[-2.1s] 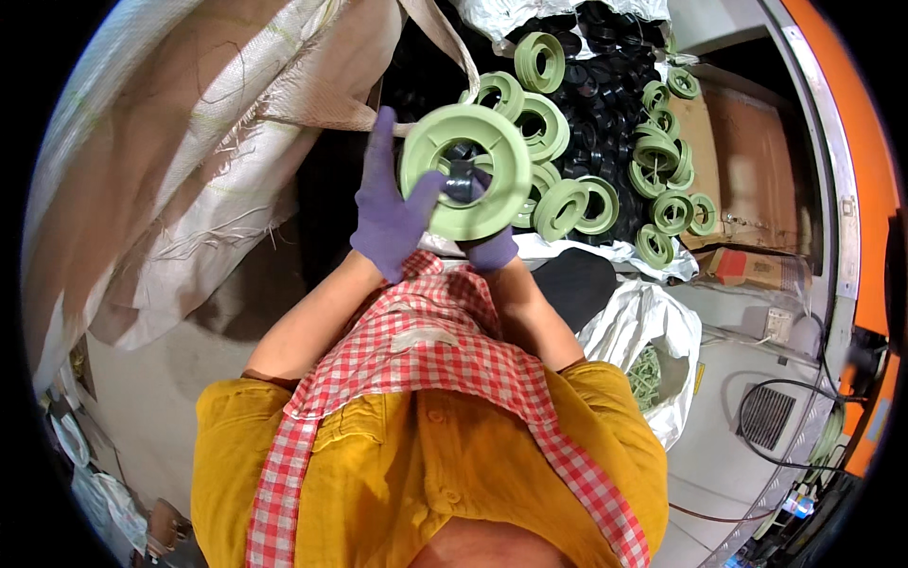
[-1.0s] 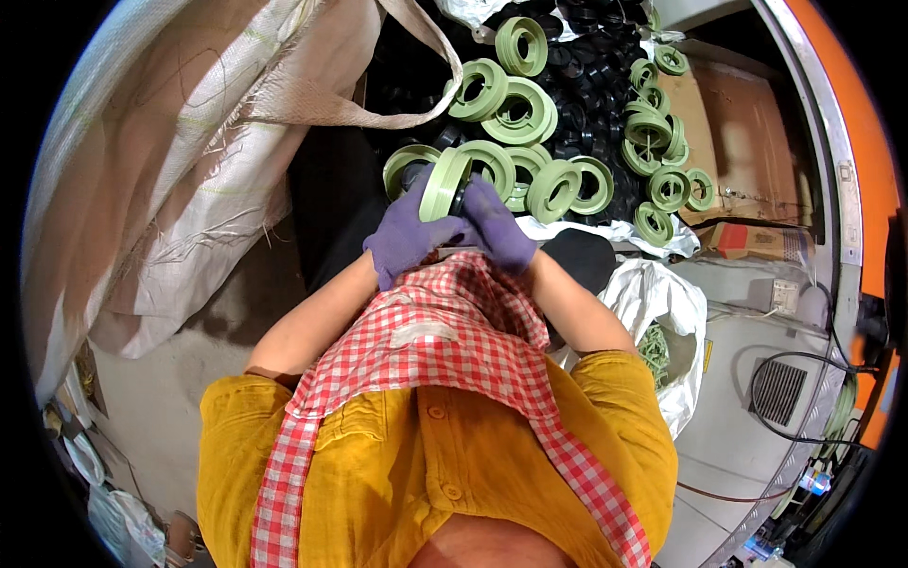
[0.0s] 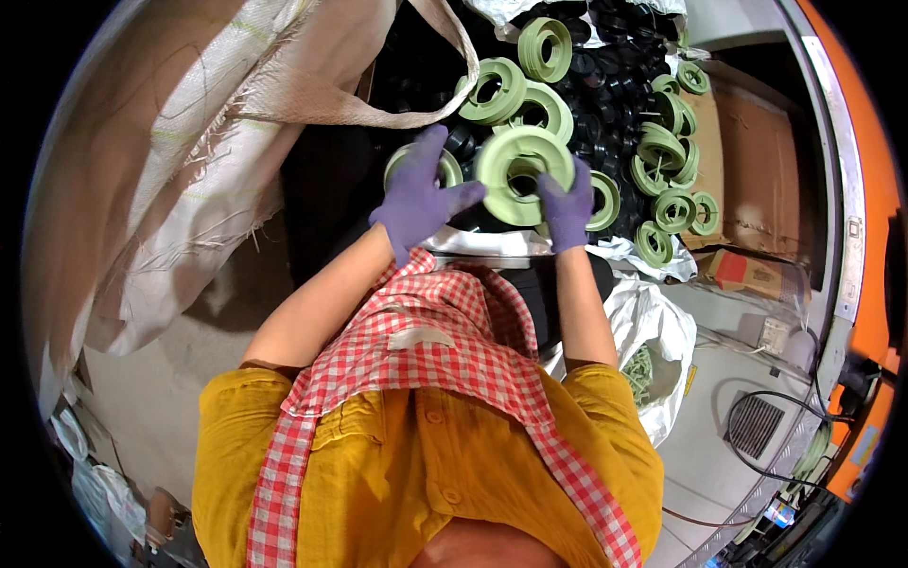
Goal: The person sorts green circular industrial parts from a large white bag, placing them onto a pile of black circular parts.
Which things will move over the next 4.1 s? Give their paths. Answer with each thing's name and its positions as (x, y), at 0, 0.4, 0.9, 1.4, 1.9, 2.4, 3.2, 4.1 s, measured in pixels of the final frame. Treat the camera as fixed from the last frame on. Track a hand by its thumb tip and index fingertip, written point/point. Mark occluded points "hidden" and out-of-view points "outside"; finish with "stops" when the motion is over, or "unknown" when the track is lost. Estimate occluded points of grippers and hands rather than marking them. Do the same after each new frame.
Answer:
green plastic ring: (524, 175) (405, 135) (471, 184) (447, 244) (455, 193) (429, 178) stops
green plastic ring: (491, 91) (491, 91) (491, 91) (491, 91) (491, 91) (491, 91) (525, 171) (494, 183)
black round cap: hidden hidden hidden (457, 260) (470, 201) (454, 191) (430, 176) (430, 176)
left hand: (465, 177)/(459, 143) (386, 149)/(395, 134) (470, 230)/(460, 156) (473, 229)/(477, 225) (466, 228)/(463, 194) (449, 173)/(452, 127) (534, 197)/(533, 157) (503, 223)/(497, 172)
right hand: (533, 176)/(551, 156) (466, 142)/(456, 125) (472, 199)/(473, 177) (457, 258)/(451, 227) (473, 220)/(471, 189) (571, 156)/(582, 153) (554, 172)/(559, 152) (518, 206)/(505, 198)

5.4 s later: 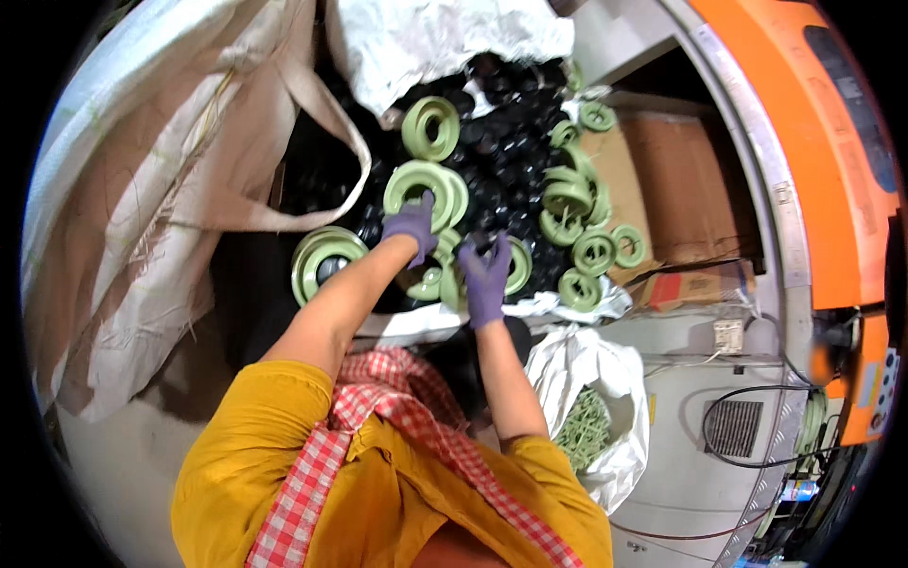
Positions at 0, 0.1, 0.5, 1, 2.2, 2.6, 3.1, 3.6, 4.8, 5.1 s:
green plastic ring: (420, 196) (413, 193) (430, 273) (416, 286) (394, 311) (391, 269) (331, 287) (331, 287) (331, 287) (342, 290)
green plastic ring: hidden hidden (413, 194) (413, 194) (413, 194) (413, 194) (413, 194) (420, 195) (410, 269) (403, 278)
black round cap: (482, 244) (483, 253) (463, 271) (430, 302) (412, 323) (377, 309) (335, 291) (335, 291) (335, 291) hidden
black round cap: hidden hidden hidden hidden hidden hidden hidden (500, 213) (445, 273) (421, 300)
left hand: (432, 241)/(425, 195) (433, 233)/(422, 186) (436, 305)/(437, 256) (426, 322)/(427, 290) (411, 314)/(415, 300) (394, 307)/(390, 261) (364, 218)/(358, 184) (450, 216)/(410, 175) (422, 308)/(420, 264) (366, 267)/(369, 224)
right hand: (463, 250)/(498, 231) (467, 260)/(497, 239) (439, 291)/(448, 261) (423, 321)/(419, 290) (408, 327)/(408, 311) (407, 309)/(397, 311) (494, 213)/(509, 205) (486, 219)/(495, 223) (434, 298)/(446, 274) (390, 315)/(422, 255)

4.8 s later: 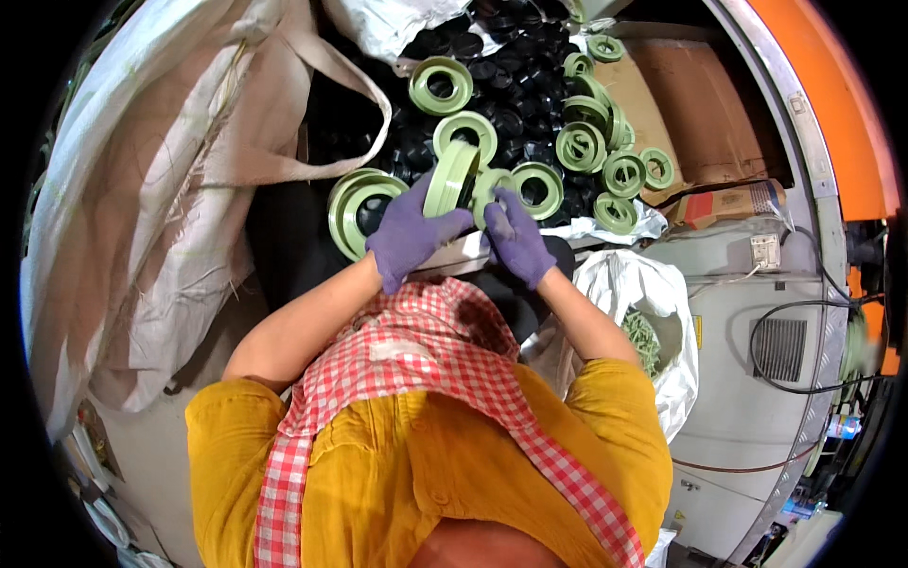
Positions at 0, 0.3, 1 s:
green plastic ring: (370, 214) (382, 217) (407, 224)
green plastic ring: (451, 182) (445, 193) (434, 230)
black round cap: (485, 189) (465, 211) (451, 233)
left hand: (466, 216)/(460, 179) (409, 181)/(406, 147) (384, 151)/(390, 166)
right hand: (477, 213)/(486, 194) (436, 230)/(461, 169) (434, 245)/(449, 207)

